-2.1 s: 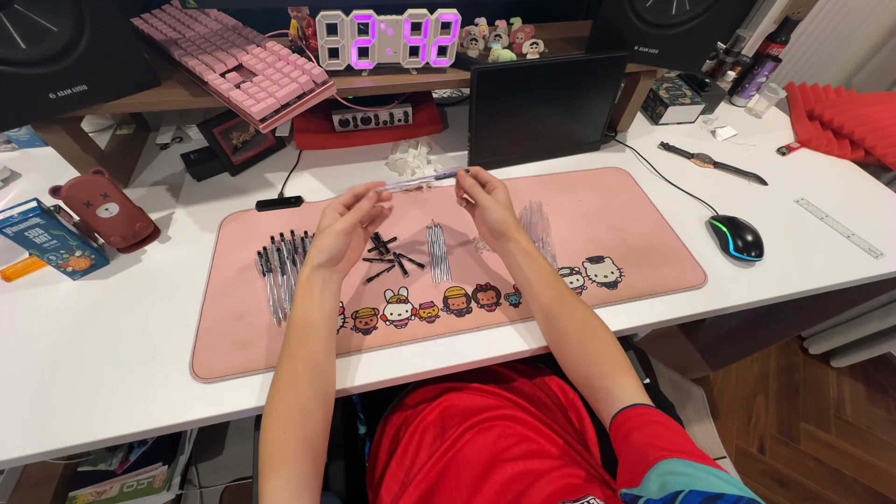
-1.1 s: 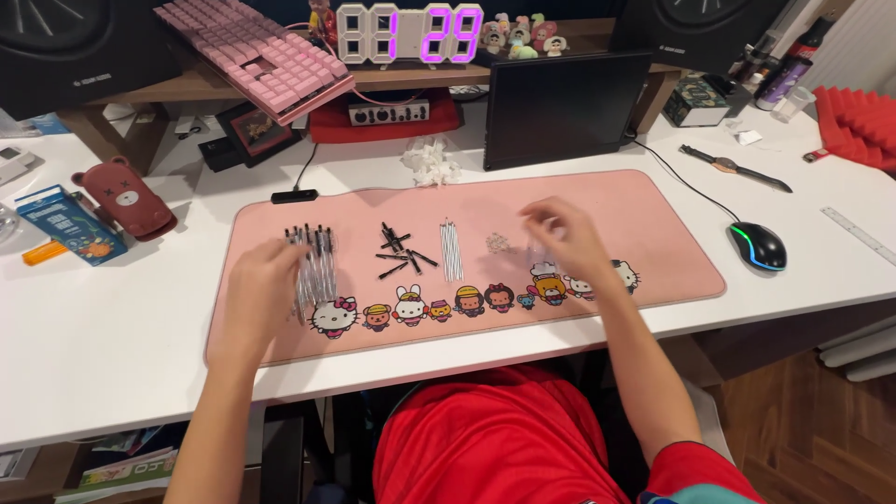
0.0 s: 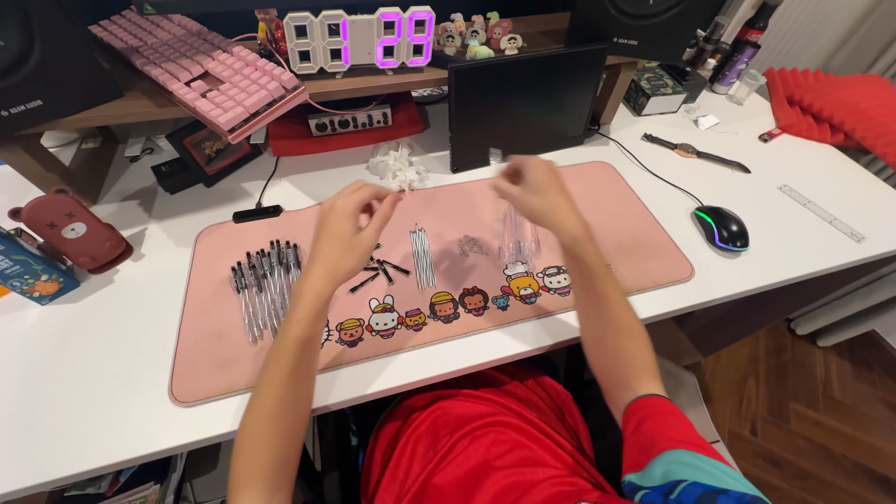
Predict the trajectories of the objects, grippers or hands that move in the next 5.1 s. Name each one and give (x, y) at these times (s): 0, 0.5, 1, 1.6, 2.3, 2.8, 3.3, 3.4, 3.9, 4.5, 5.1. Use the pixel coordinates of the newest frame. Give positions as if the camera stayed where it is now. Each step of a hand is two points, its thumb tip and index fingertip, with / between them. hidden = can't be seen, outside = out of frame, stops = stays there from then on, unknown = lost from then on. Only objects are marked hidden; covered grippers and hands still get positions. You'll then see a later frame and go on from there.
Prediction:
clear pen barrel: hidden (354, 182) (346, 171) (398, 184) (409, 180) (417, 179) (418, 183) (415, 175) (418, 190) stops
crumpled white tissue: (402, 176) (392, 170) (393, 169) (391, 195) (406, 192) (408, 190) (432, 173) (412, 186) (438, 173) (412, 191) (411, 197)
left hand: (396, 197)/(400, 200) (360, 201)/(367, 200) (359, 204)/(357, 190) (396, 215)/(390, 210) (405, 222)/(395, 209) (405, 217)/(401, 214) (400, 211)/(406, 205) (400, 213)/(406, 208) (401, 215)/(408, 218) (392, 210)/(403, 209) (394, 214)/(400, 210)
right hand: (493, 181)/(501, 186) (380, 167)/(399, 160) (402, 179)/(410, 177) (396, 202)/(398, 193) (398, 195)/(399, 194) (402, 193)/(403, 196) (419, 176)/(420, 180) (407, 187)/(407, 192) (428, 175)/(432, 172) (413, 185)/(412, 185) (412, 178)/(405, 186)

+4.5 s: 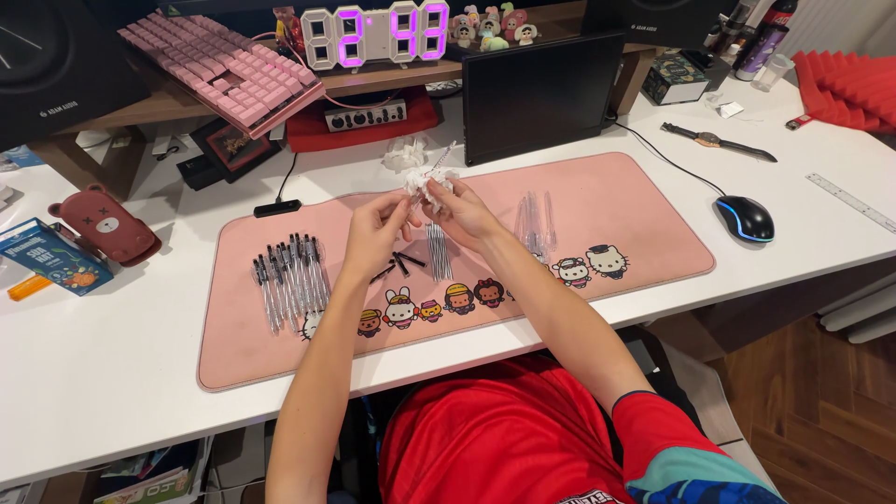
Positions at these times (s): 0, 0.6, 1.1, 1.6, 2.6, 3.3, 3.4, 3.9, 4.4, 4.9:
clear pen barrel: (433, 172) (433, 179) (442, 188) (449, 184) (444, 206) (389, 192) (381, 189) (426, 210) (450, 198) (446, 196)
crumpled white tissue: (427, 183) (426, 189) (434, 198) (439, 200) (452, 193) (465, 187) (460, 188) (431, 202) (449, 198) (439, 203)
left hand: (407, 202)/(418, 201) (410, 206)/(415, 203) (414, 210)/(422, 209) (424, 212)/(431, 215) (435, 228)/(440, 227) (394, 192)/(398, 178) (376, 183)/(389, 177) (426, 211)/(406, 210) (436, 225)/(434, 232) (436, 216)/(433, 232)
right hand: (428, 178)/(427, 177) (427, 170)/(420, 178) (431, 172)/(429, 183) (436, 171)/(423, 202) (475, 154)/(458, 184) (490, 153)/(471, 176) (487, 152)/(467, 177) (445, 167)/(412, 198) (483, 158)/(454, 187) (477, 164)/(435, 197)

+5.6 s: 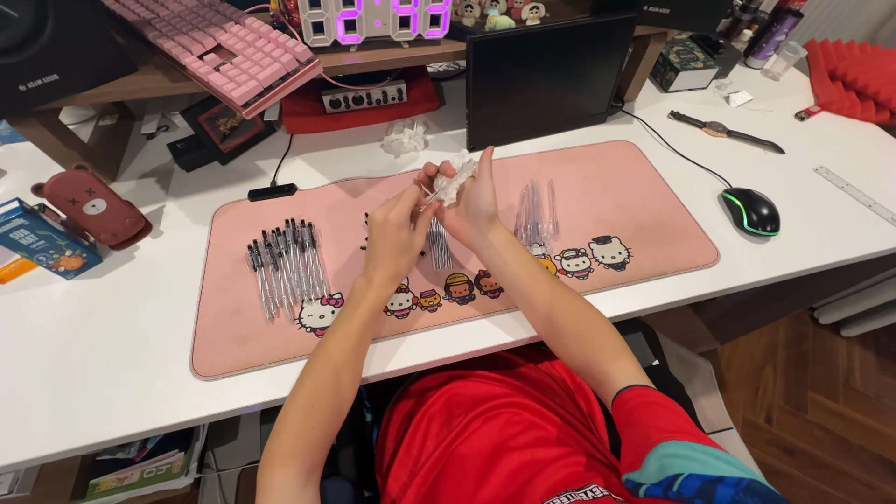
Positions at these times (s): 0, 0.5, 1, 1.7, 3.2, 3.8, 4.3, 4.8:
clear pen barrel: (448, 189) (454, 189) (445, 172) (370, 141) (382, 147) (398, 154) (366, 171) (368, 176)
crumpled white tissue: (452, 182) (472, 172) (448, 187) (416, 147) (432, 152) stops
small clear pen tip: hidden hidden hidden hidden hidden hidden (444, 191) (421, 201)
left hand: (435, 203)/(421, 212) (440, 209)/(426, 213) (428, 193)/(424, 203) (365, 166)/(366, 178) (374, 174)/(377, 177) (385, 174)/(391, 172) (355, 166)/(361, 162) (354, 164)/(362, 160)
right hand: (493, 144)/(452, 174) (507, 141)/(472, 164) (472, 153)/(439, 162) (417, 103)/(423, 96) (501, 230)/(503, 228) (472, 190)/(484, 189) (443, 197)/(440, 194) (424, 214)/(423, 216)

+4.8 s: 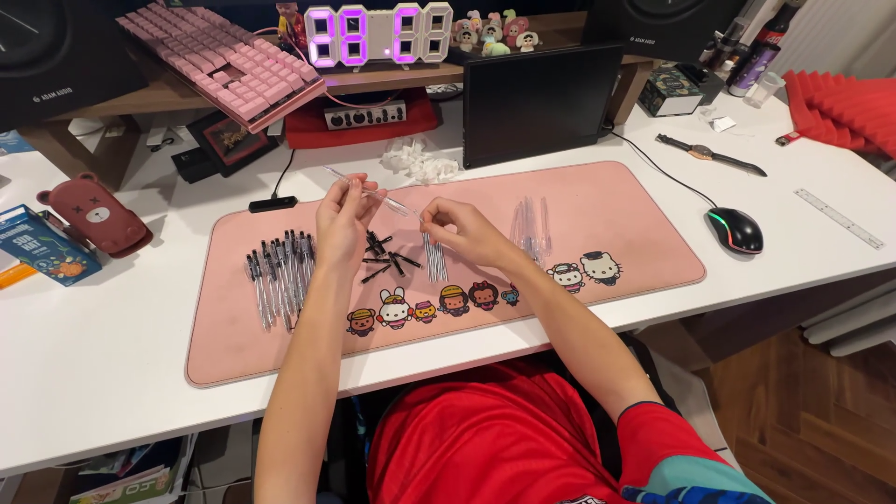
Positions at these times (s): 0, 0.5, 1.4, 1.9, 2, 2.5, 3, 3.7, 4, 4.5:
clear pen barrel: (370, 190) (378, 194) (438, 198) (431, 200) (432, 210) (415, 195) (366, 192) (362, 195) (356, 191) (338, 231)
small clear pen tip: (421, 216) (418, 220) (458, 178) hidden hidden hidden hidden hidden hidden hidden
left hand: (356, 179)/(364, 176) (367, 182)/(375, 179) (424, 223)/(421, 213) (426, 229)/(428, 218) (433, 236)/(434, 217) (412, 220)/(419, 201) (370, 200)/(370, 182) (369, 201)/(368, 189) (362, 209)/(362, 195) (344, 244)/(332, 245)
right hand: (424, 228)/(422, 230) (426, 231)/(425, 232) (459, 178)/(455, 179) (451, 185)/(443, 172) (444, 191)/(435, 175) (442, 196)/(430, 172) (446, 191)/(438, 181) (441, 240)/(448, 239) (440, 242)/(449, 241) (434, 242)/(445, 237)

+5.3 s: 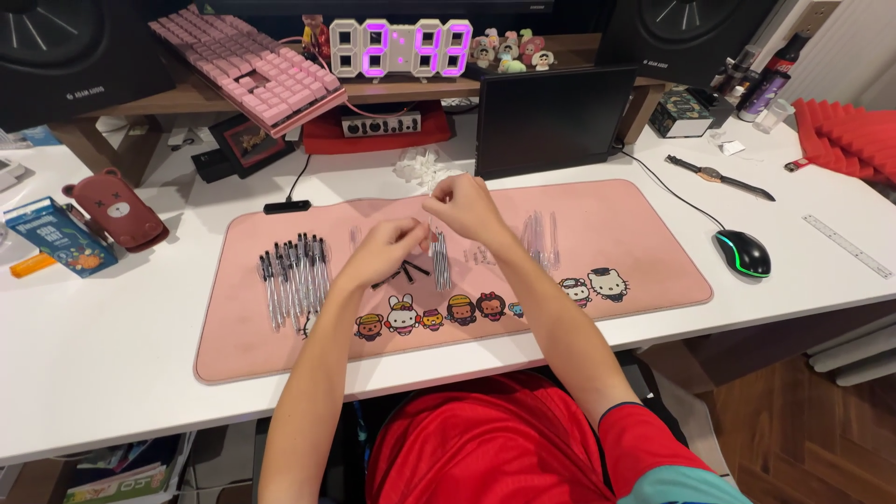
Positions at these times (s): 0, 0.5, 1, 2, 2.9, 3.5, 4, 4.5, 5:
crumpled white tissue: (414, 165) (414, 165) (408, 166) (429, 159) (455, 163) (403, 204) (412, 206) (428, 199) (434, 194)
thin white pen refill: (424, 218) (363, 182) (356, 175) (363, 175) (375, 175) (380, 179) (383, 176) (414, 184) (405, 175)
left hand: (426, 226)/(430, 246) (374, 198)/(387, 201) (370, 196)/(381, 199) (375, 199)/(386, 203) (379, 201)/(390, 207) (393, 197)/(405, 199) (395, 199)/(407, 202) (410, 217)/(406, 205) (404, 204)/(406, 206)
right hand: (429, 205)/(433, 212) (448, 186)/(452, 166) (412, 177)/(425, 160) (432, 131)/(435, 131) (469, 132)/(455, 143) (400, 182)/(406, 177) (412, 212)/(409, 189) (428, 202)/(423, 197) (436, 196)/(433, 190)

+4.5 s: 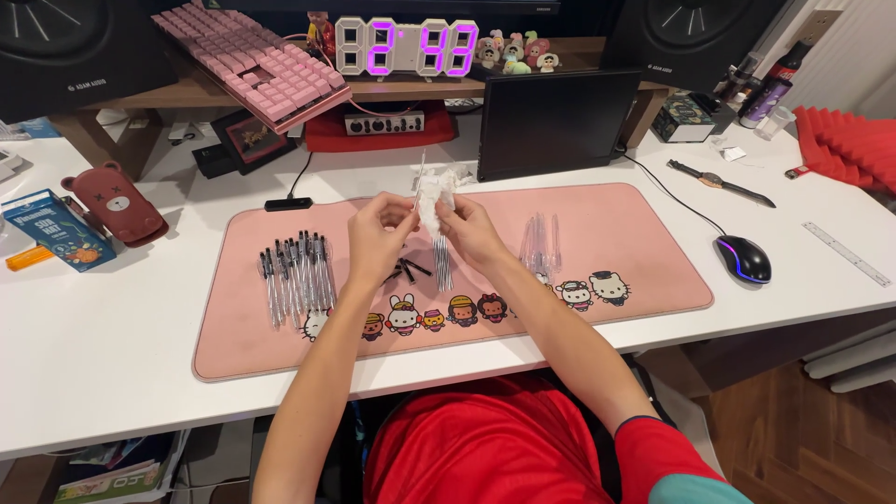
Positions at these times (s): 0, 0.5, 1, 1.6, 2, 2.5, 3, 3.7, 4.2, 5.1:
crumpled white tissue: (435, 200) (441, 195) (434, 206) (434, 206) (449, 201) (445, 212) (446, 209) (461, 199) (430, 215) (439, 212)
thin white pen refill: (421, 185) (414, 176) (431, 199) (436, 195) (436, 216) (434, 221) (434, 225) (414, 208) (421, 215) (426, 222)
left hand: (417, 217)/(413, 206) (412, 205)/(413, 207) (422, 221)/(429, 217) (426, 223)/(431, 220) (433, 228)/(432, 229) (426, 223)/(441, 212) (441, 229)/(446, 214) (404, 198)/(409, 197) (416, 205)/(415, 207) (428, 219)/(430, 219)
right hand: (434, 202)/(429, 198) (442, 197)/(439, 190) (427, 203)/(428, 192) (433, 203)/(426, 206) (447, 194)/(441, 191) (441, 200)/(433, 205) (444, 201)/(438, 202) (456, 189)/(452, 193) (427, 211)/(420, 206) (437, 203)/(431, 199)

